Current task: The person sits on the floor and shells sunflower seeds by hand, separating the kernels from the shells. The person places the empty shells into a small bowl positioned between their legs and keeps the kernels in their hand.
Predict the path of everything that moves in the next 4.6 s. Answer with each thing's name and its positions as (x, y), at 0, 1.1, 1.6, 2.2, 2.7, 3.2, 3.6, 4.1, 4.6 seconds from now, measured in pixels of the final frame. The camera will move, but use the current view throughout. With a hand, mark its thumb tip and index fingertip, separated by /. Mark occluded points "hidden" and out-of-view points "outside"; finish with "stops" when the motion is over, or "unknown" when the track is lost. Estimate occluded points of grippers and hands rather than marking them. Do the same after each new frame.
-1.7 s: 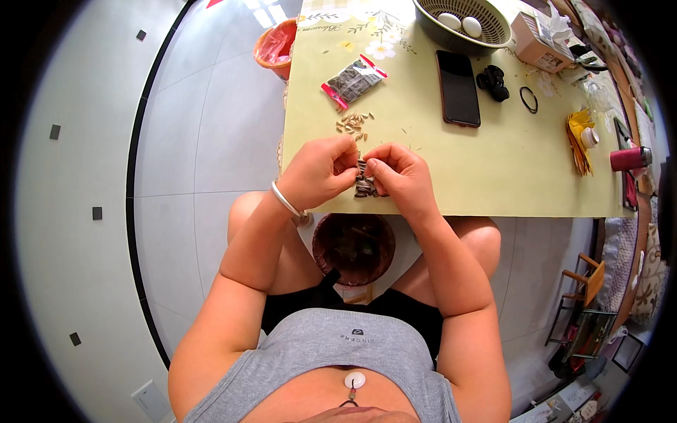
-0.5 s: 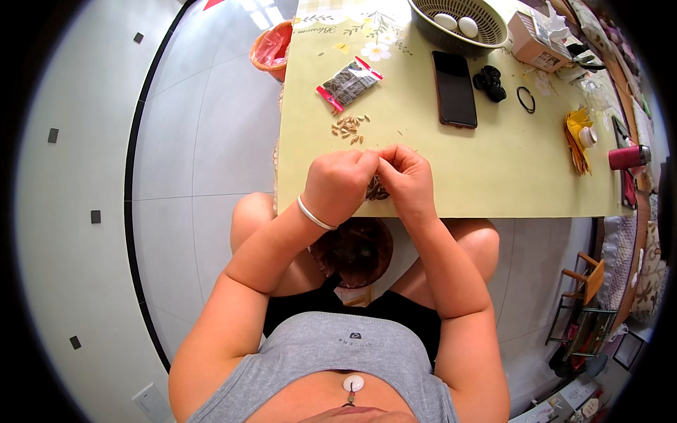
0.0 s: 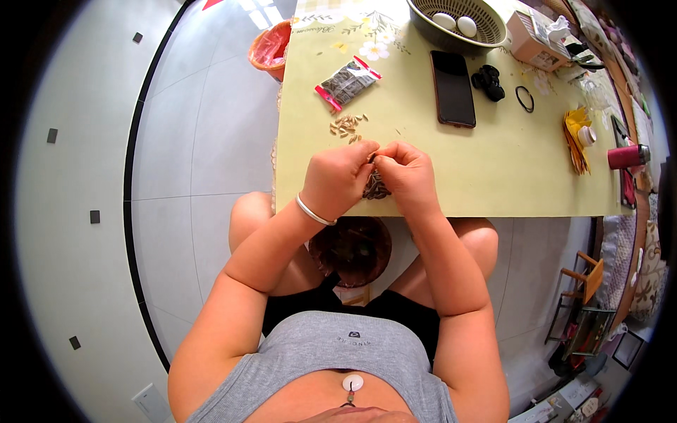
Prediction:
dark striped sunflower seed: hidden hidden hidden hidden (367, 158) (367, 158) (370, 158) (379, 155) (382, 153)
left hand: (368, 163)/(372, 155) (371, 154)/(373, 149) (366, 151)/(370, 150) (364, 144)/(367, 142) (333, 123)/(337, 119) (333, 244)/(342, 243) (364, 159)/(370, 152) (371, 155)/(376, 150) (374, 161)/(381, 152)
right hand: (376, 158)/(376, 161) (381, 155)/(380, 158) (382, 152)/(381, 159) (392, 145)/(391, 151) (397, 155)/(394, 147) (362, 268)/(348, 261) (362, 258)/(358, 250) (388, 160)/(384, 163) (384, 155)/(382, 157)

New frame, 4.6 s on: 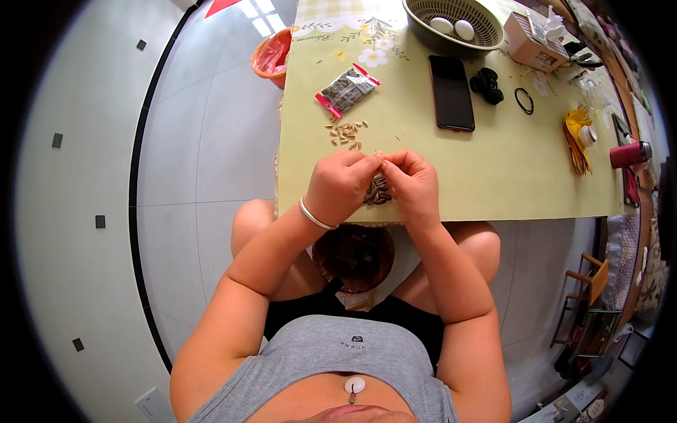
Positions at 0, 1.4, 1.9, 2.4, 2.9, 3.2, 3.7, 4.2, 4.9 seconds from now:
dark striped sunflower seed: (352, 165) (352, 165) (352, 166) (367, 158) (381, 159) (382, 161) (377, 164) (380, 160) hidden
left hand: (373, 167)/(380, 157) (344, 143)/(343, 140) (346, 169)/(345, 164) (363, 162)/(365, 156) (373, 166)/(377, 160) (374, 170)/(378, 164) (372, 169)/(375, 157) (355, 149)/(355, 143) (336, 195)/(335, 186)
right hand: (383, 160)/(382, 163) (372, 191)/(371, 189) (356, 253)/(353, 249) (376, 164)/(375, 166) (381, 161)/(379, 164) (381, 163)/(383, 167) (381, 162)/(383, 165) (384, 161)/(386, 162) (364, 257)/(356, 254)

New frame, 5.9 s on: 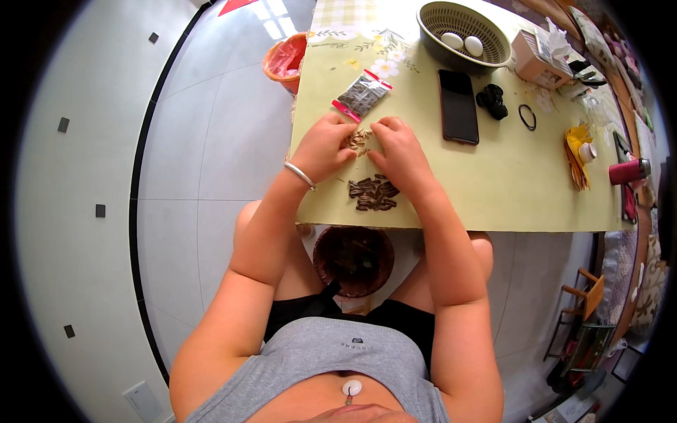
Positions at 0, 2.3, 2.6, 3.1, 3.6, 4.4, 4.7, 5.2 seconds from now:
handful of pale sunflower kernels: (358, 141) (362, 136) (384, 149) (400, 143) (388, 147) (385, 148) (384, 151) (378, 149)
left hand: (351, 156)/(357, 126) (368, 137)/(371, 133) (369, 140)/(377, 131) (342, 137)/(347, 134) (338, 129)/(333, 126) (328, 128)/(326, 128) (327, 134)/(323, 133) (345, 134)/(343, 131)
right hand: (374, 150)/(374, 127) (386, 121)/(368, 119) (396, 123)/(377, 121) (406, 117)/(390, 109) (393, 127)/(379, 121) (389, 127)/(372, 127) (384, 130)/(369, 129) (381, 130)/(363, 128)

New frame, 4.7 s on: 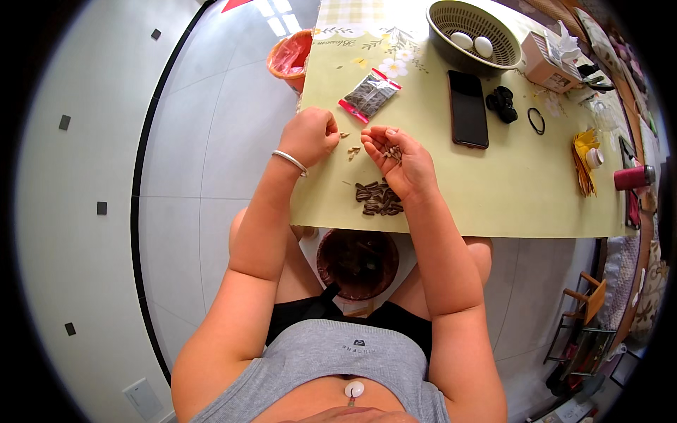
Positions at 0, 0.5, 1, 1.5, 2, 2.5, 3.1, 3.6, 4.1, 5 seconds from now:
handful of pale sunflower kernels: (392, 153) (386, 151) (395, 150) (386, 152) (398, 147) (399, 148) (402, 145) (419, 142) (390, 150) (407, 146)
left hand: (332, 134)/(328, 133) (350, 134)/(349, 131) (340, 136)/(337, 133) (360, 133)/(358, 128) (350, 155)/(359, 145) (354, 147)/(354, 146) (360, 137)/(367, 131) (357, 147)/(360, 144) (375, 136)/(381, 128) (387, 164)/(398, 147)
right hand: (391, 131)/(375, 129) (388, 131)/(369, 128) (397, 127)/(380, 126) (391, 131)/(372, 128) (402, 128)/(385, 123) (400, 129)/(386, 123) (409, 124)/(391, 120) (434, 117)/(424, 106) (406, 122)/(388, 103) (424, 118)/(406, 95)

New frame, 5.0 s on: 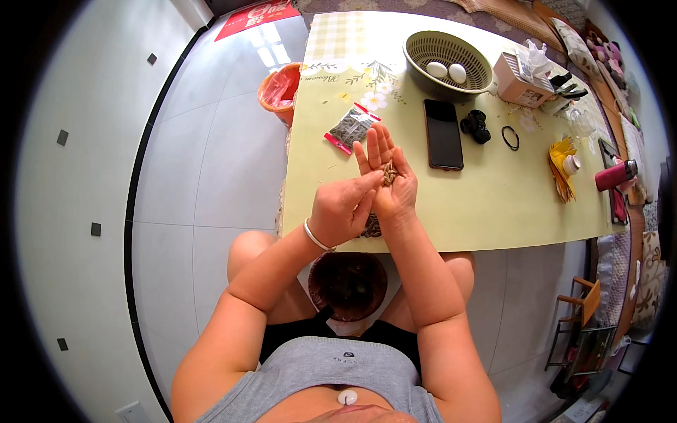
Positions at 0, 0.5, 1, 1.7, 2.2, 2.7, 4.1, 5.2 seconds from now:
left hand: (369, 190)/(378, 175) (362, 185)/(367, 164) (339, 175)/(339, 150) (325, 154)/(329, 141) (330, 157)/(331, 154) (344, 201)/(337, 201) (361, 179)/(365, 173) (367, 186)/(370, 175)

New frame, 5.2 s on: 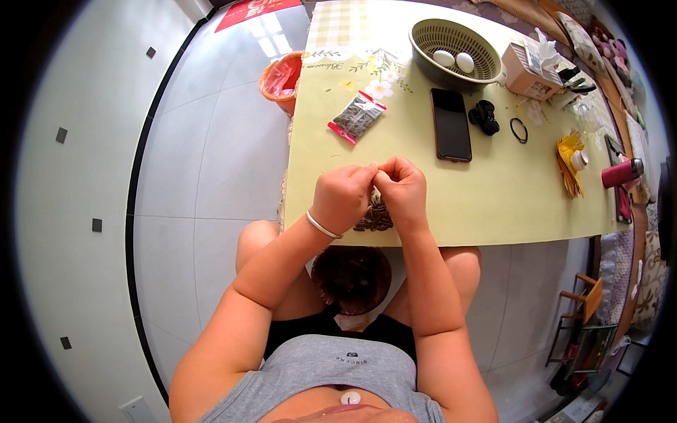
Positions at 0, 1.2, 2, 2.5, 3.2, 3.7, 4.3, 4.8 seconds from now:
dark striped sunflower seed: hidden hidden hidden hidden (366, 179) (377, 170) (374, 175) (370, 173)
left hand: (370, 177)/(374, 166) (360, 165)/(364, 156) (367, 159)/(369, 157) (375, 166)/(377, 156) (366, 180)/(370, 171) (370, 173)/(378, 165) (370, 180)/(377, 168) (366, 175)/(365, 168)
right hand: (374, 170)/(376, 176) (388, 166)/(386, 166) (413, 160)/(406, 154) (400, 156)/(386, 163) (394, 162)/(388, 166) (379, 170)/(377, 173) stops

